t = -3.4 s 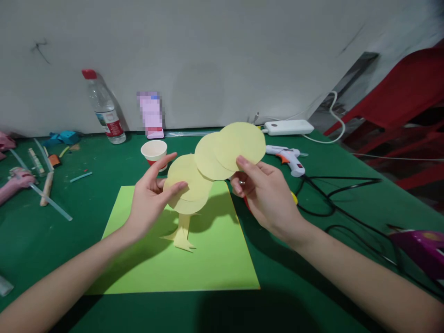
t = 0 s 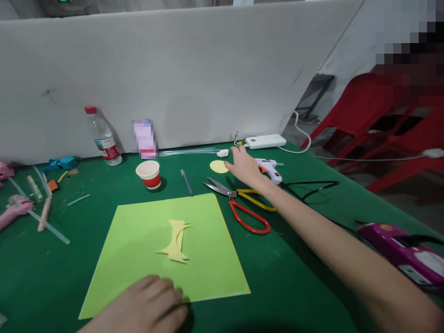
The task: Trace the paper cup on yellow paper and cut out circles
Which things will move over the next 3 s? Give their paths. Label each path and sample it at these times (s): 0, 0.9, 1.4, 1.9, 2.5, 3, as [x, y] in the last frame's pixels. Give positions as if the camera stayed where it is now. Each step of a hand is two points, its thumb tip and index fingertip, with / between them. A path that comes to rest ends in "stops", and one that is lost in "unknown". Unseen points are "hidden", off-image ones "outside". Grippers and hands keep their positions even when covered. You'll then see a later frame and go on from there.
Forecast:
green-topped stack of colored paper: [165, 248] [171, 244] [172, 245] [172, 243] [171, 240] [172, 245]
left hand: [173, 318]/[194, 303] [152, 293]/[169, 279] [164, 305]/[174, 278] [155, 296]/[175, 276] [164, 300]/[176, 282] [167, 301]/[175, 286]
right hand: [222, 163]/[224, 157] [242, 267]/[241, 256] [250, 292]/[242, 276] [254, 269]/[253, 267] [250, 293]/[240, 278] [249, 268]/[241, 273]

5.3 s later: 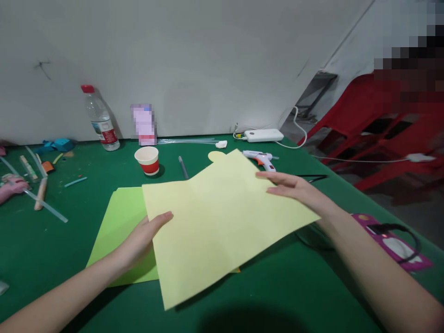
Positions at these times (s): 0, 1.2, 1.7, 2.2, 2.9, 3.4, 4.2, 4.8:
large yellow paper sheet: [222, 222] [188, 206] [204, 193] [209, 212] [211, 211] [211, 213] stops
left hand: [172, 211]/[181, 215] [185, 207]/[188, 205] [181, 186]/[175, 170] [189, 177]/[189, 168] [177, 178]/[184, 159] [172, 181]/[184, 162] [172, 180]/[184, 163] [175, 182]/[183, 162]

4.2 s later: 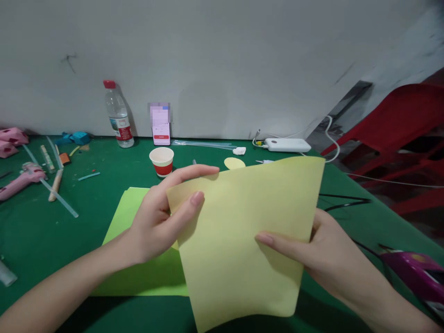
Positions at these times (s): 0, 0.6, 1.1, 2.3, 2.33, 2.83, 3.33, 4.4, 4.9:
large yellow paper sheet: [244, 240] [244, 242] [243, 242] [236, 247] [235, 247] [241, 240] [235, 232] [240, 312] [231, 312]
left hand: [204, 194]/[221, 175] [207, 197]/[218, 175] [205, 196]/[217, 176] [206, 216]/[219, 183] [205, 215]/[218, 183] [192, 191]/[192, 159] [187, 181]/[180, 150] [207, 272]/[193, 259] [209, 267]/[180, 251]
right hand: [256, 233]/[249, 215] [252, 231]/[247, 214] [253, 231]/[247, 214] [248, 233]/[239, 216] [248, 234]/[238, 216] [271, 206]/[270, 214] [270, 203]/[267, 200] [211, 275]/[209, 275] [220, 263]/[219, 267]

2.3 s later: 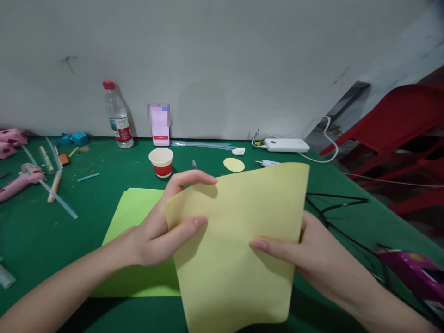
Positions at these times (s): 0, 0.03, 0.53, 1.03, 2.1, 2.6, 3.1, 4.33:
large yellow paper sheet: [236, 248] [235, 248] [241, 241] [235, 233] [241, 313] [231, 313] [189, 295] [269, 315]
left hand: [205, 217]/[219, 184] [205, 216]/[218, 184] [192, 192]/[192, 160] [186, 181]/[179, 151] [207, 273]/[193, 260] [209, 268]/[180, 252] [179, 254]/[151, 243] [159, 270]/[154, 284]
right hand: [248, 234]/[238, 217] [248, 234]/[238, 217] [270, 206]/[270, 214] [269, 204]/[267, 200] [211, 275]/[209, 276] [220, 263]/[219, 268] [245, 226]/[238, 231] [263, 249]/[264, 263]

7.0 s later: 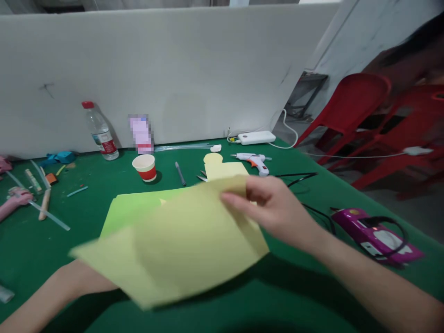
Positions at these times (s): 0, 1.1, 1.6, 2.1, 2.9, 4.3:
smaller yellow paper sheet: [180, 240] [189, 196] [196, 194] [192, 196] [188, 199] [190, 202]
right hand: [221, 202]/[214, 210] [204, 191]/[196, 173] [206, 190]/[200, 183] [209, 197]/[206, 187] [205, 200]/[201, 191] [204, 203]/[201, 193]

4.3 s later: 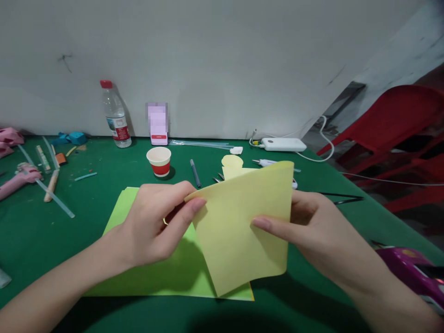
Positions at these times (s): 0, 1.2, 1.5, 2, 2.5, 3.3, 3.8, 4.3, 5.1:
smaller yellow paper sheet: [244, 227] [221, 239] [223, 239] [225, 241] [224, 243] [222, 238] [238, 245] [234, 296] [183, 276]
left hand: [199, 200]/[186, 225] [218, 221]/[226, 188] [218, 216]/[225, 183] [218, 214]/[222, 184] [209, 208]/[214, 174] [208, 204]/[207, 172] [206, 205]/[205, 169] unknown
right hand: [248, 223]/[242, 207] [227, 225]/[217, 208] [227, 225]/[216, 209] [227, 226]/[218, 209] [245, 215]/[247, 221] [242, 211]/[242, 224] [255, 206]/[255, 221] [211, 259]/[240, 257] [250, 216]/[252, 227]

